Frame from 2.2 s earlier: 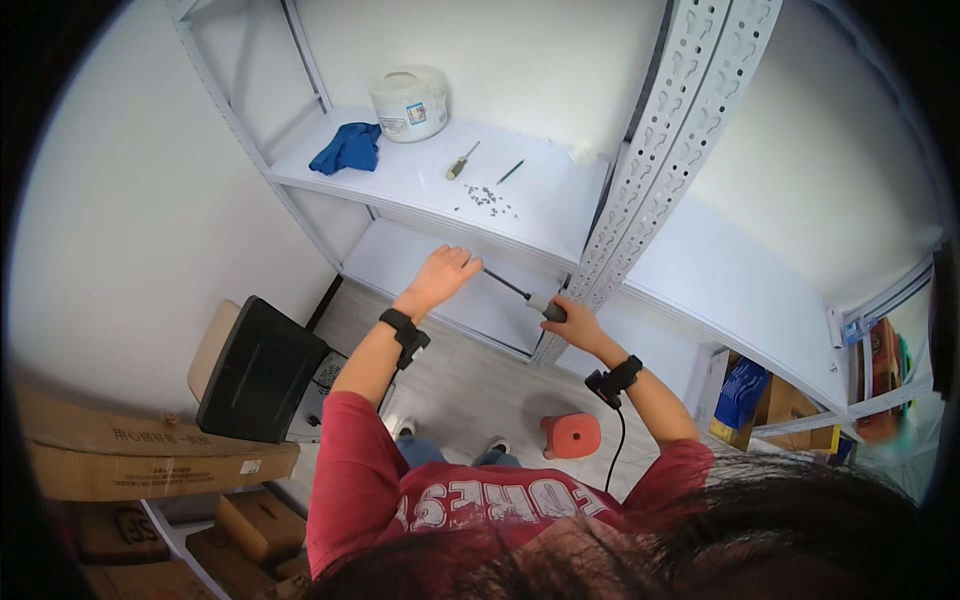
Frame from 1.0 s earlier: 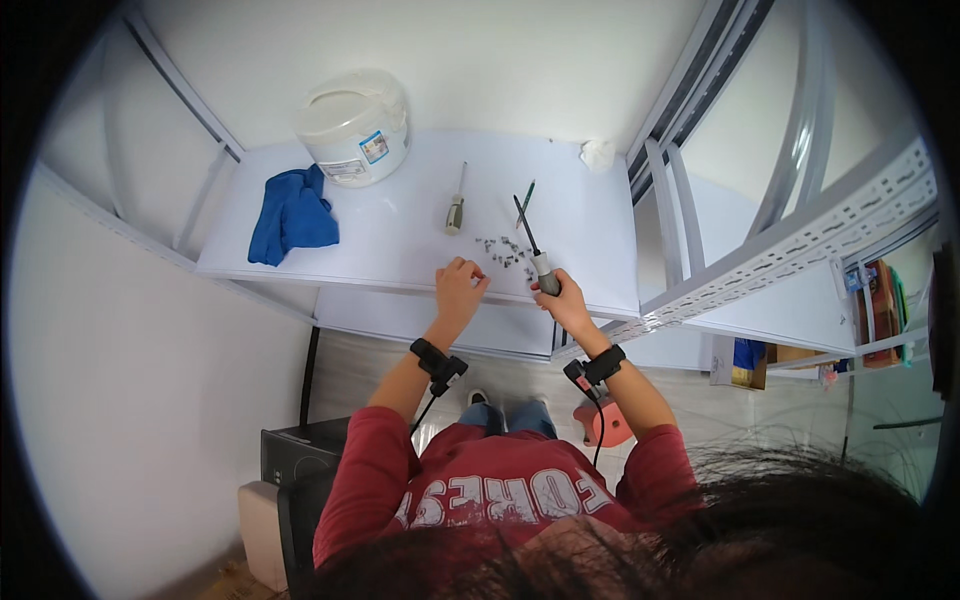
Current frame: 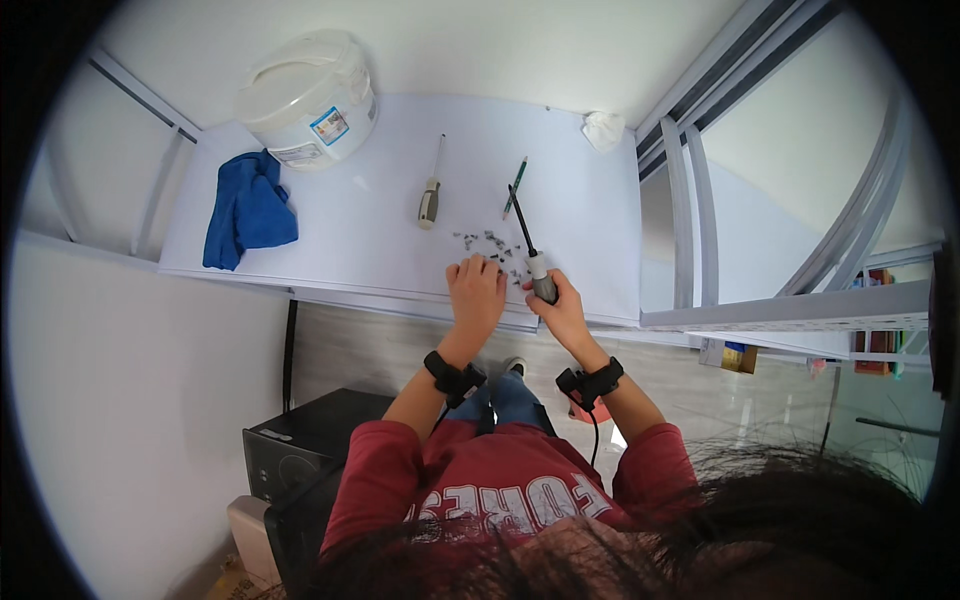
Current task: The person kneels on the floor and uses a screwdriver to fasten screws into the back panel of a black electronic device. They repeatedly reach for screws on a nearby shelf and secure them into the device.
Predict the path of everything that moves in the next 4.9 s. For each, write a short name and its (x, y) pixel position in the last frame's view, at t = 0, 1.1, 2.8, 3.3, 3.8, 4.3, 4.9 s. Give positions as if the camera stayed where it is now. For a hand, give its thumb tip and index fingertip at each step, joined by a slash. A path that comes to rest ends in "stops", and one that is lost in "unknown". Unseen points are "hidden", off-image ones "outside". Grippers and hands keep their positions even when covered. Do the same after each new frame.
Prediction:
large screwdriver with gray and white handle and black shaft: (537, 264) (543, 249) (535, 253) (536, 240) (539, 241) stops
left hand: (503, 277)/(498, 274) (479, 244)/(480, 236) (511, 258)/(511, 236) (486, 242)/(487, 240) (498, 240)/(493, 236) (515, 248)/(516, 243) (521, 253)/(524, 247)
right hand: (528, 297)/(533, 285) (536, 284)/(541, 270) (523, 282)/(532, 260) (527, 274)/(532, 254) (529, 273)/(538, 255) (529, 270)/(539, 251) (531, 277)/(539, 258)

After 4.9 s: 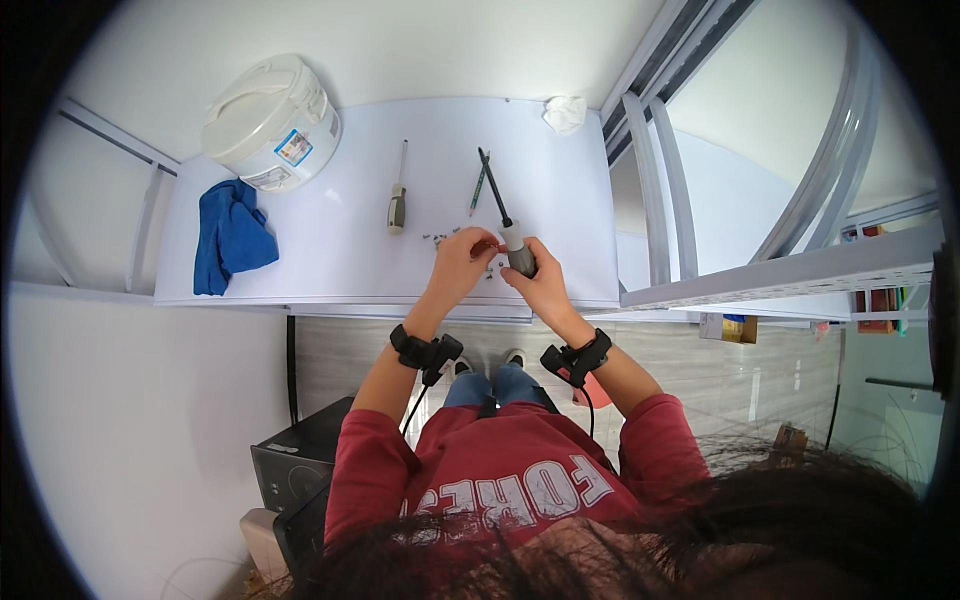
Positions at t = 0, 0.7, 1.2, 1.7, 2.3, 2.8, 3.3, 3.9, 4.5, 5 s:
large screwdriver with gray and white handle and black shaft: (511, 235) (499, 232) (506, 233) (494, 245) (464, 408) (476, 517) (514, 584) outside (433, 580) (402, 556)
small metal screw: hidden hidden hidden hidden (378, 425) (420, 544) outside outside (391, 583) (359, 569)
left hand: (490, 247)/(493, 241) (438, 234)/(442, 238) (467, 234)/(466, 234) (440, 233)/(434, 239) (378, 435)/(379, 426) (413, 549)/(416, 542) outside/(461, 599) outside (389, 587)/(388, 583) (371, 553)/(355, 559)
right hand: (502, 270)/(508, 250) (495, 267)/(499, 251) (498, 267)/(505, 252) (494, 281)/(501, 261) (495, 424)/(484, 399) (507, 520)/(491, 503) (536, 581)/(521, 574) outside/(511, 595) (456, 579)/(439, 570) (424, 558)/(407, 550)

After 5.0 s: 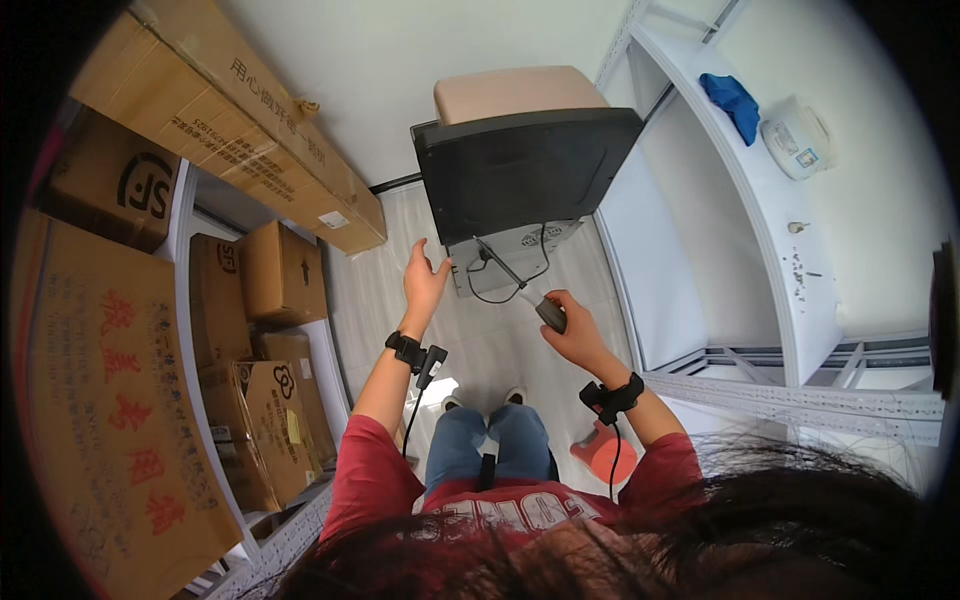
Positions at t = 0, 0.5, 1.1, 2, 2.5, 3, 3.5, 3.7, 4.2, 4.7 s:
large screwdriver with gray and white handle and black shaft: (531, 294) (500, 277) (487, 282) (462, 288) (461, 290) (461, 287) (443, 291) (448, 293) (466, 282) (464, 289)
small metal screw: (475, 237) (454, 244) (447, 251) hidden hidden hidden hidden hidden hidden hidden
left hand: (450, 262)/(425, 242) (459, 223)/(441, 208) (462, 218)/(444, 204) (465, 217)/(445, 208) stops
right hand: (542, 325)/(548, 298) (515, 301)/(515, 283) (500, 304)/(502, 290) (481, 304)/(474, 304) (482, 305)/(470, 305) (488, 314)/(468, 310) (448, 288)/(452, 291) (454, 292)/(444, 297) (492, 296)/(489, 290) (496, 319)/(480, 309)

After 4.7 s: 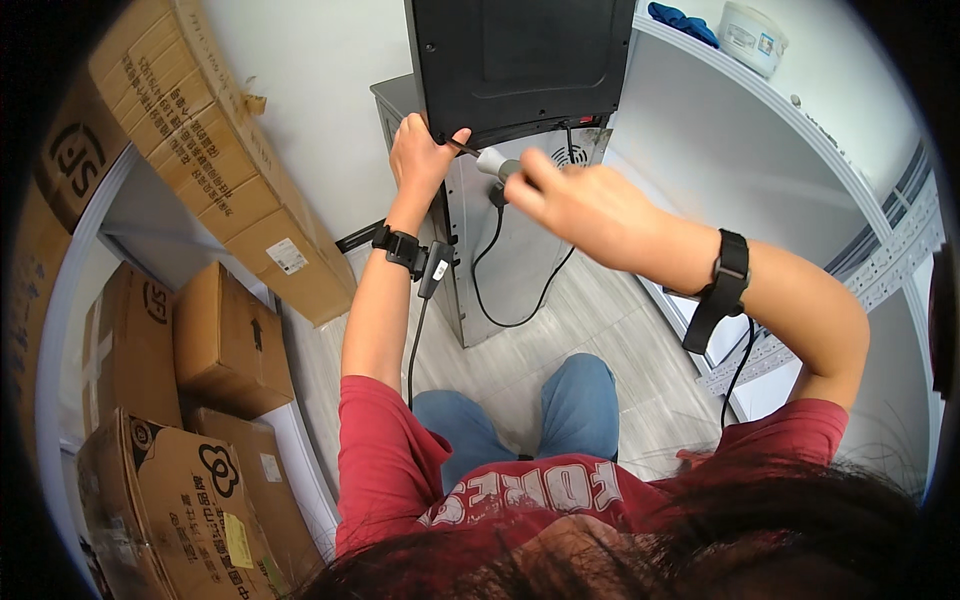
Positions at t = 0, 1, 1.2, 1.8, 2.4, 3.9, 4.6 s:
large screwdriver with gray and white handle and black shaft: (490, 160) (498, 153) (503, 155) (495, 162) (493, 147) (502, 157) (512, 158)
left hand: (466, 132)/(428, 128) (465, 133)/(428, 132) (467, 132)/(428, 131) (465, 131)/(426, 132) (469, 133)/(428, 131) (431, 136)/(415, 136) (435, 135)/(418, 135)
right hand: (558, 217)/(529, 188) (523, 189)/(548, 168) (547, 198)/(551, 163) (537, 215)/(542, 174) (544, 183)/(546, 152) (530, 183)/(549, 165) (544, 192)/(562, 163)

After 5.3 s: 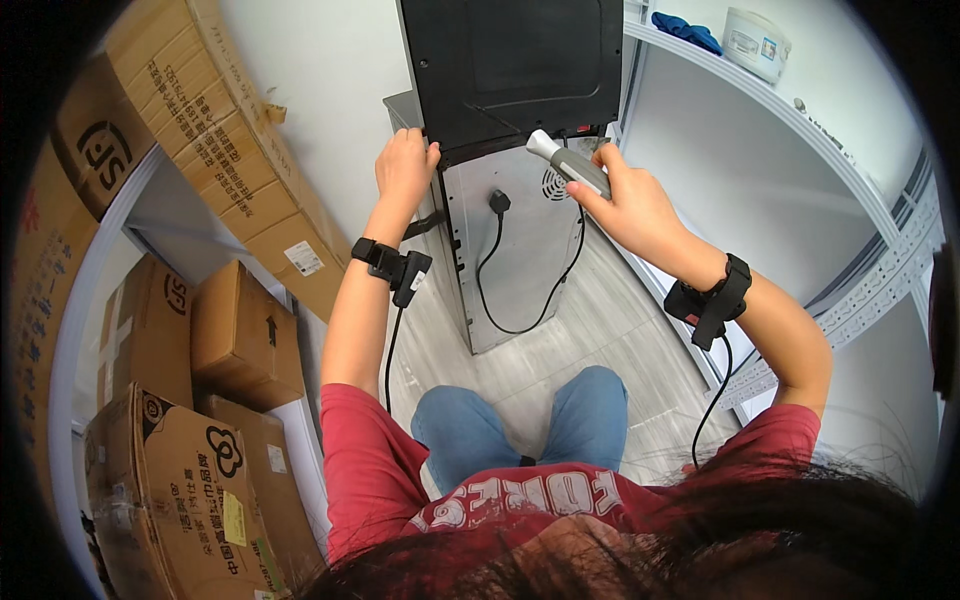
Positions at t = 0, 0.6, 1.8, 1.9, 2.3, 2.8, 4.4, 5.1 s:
large screwdriver with gray and white handle and black shaft: (542, 144) (538, 216) (614, 231) (610, 229) (607, 220) (603, 219) (695, 151) (661, 143)
small metal screw: hidden hidden hidden (547, 195) (548, 189) (544, 189) (658, 116) (626, 116)
left hand: (434, 146)/(418, 141) (460, 201)/(465, 204) (533, 188)/(543, 185) (535, 187)/(546, 184) (538, 185)/(548, 175) (534, 188)/(546, 180) (590, 153)/(594, 115) unknown
right hand: (570, 189)/(597, 176) (566, 246)/(583, 226) (634, 268)/(648, 258) (632, 265)/(646, 255) (629, 258)/(642, 246) (625, 258)/(636, 242) (714, 178)/(713, 168) (679, 169)/(680, 155)

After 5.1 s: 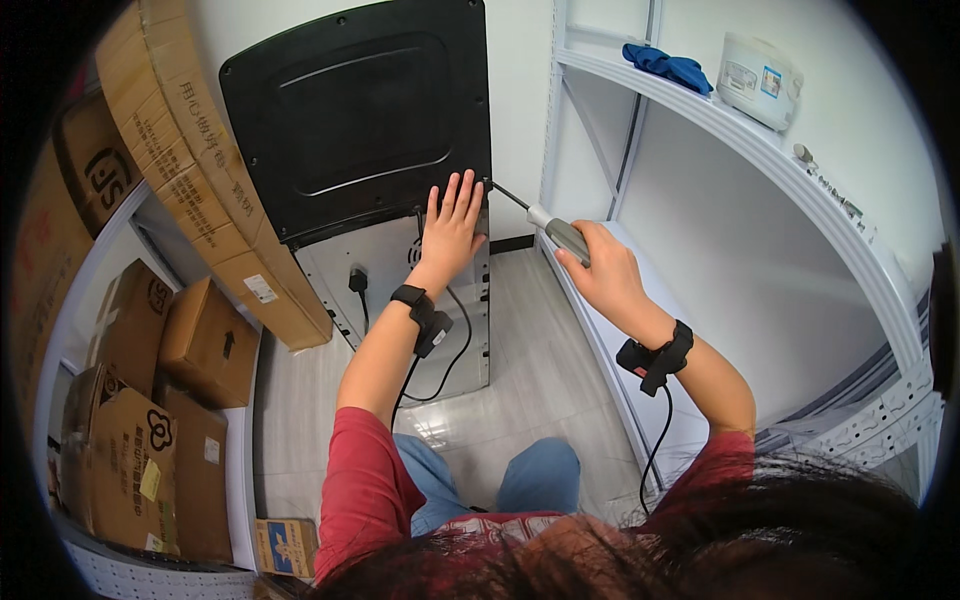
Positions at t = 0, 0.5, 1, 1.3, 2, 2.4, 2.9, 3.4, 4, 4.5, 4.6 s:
large screwdriver with gray and white handle and black shaft: (540, 216) (524, 208) (503, 202) (506, 199) (511, 208) (510, 202) (513, 211) (515, 215) (525, 221) (510, 203) (511, 203)
right hand: (561, 252)/(573, 230) (563, 247)/(561, 217) (512, 240)/(536, 215) (515, 221)/(550, 227) (534, 247)/(523, 213) (509, 234)/(527, 203) (518, 238)/(538, 210) (510, 240)/(536, 219) (535, 253)/(550, 226) (547, 237)/(537, 211) (545, 236)/(537, 215)

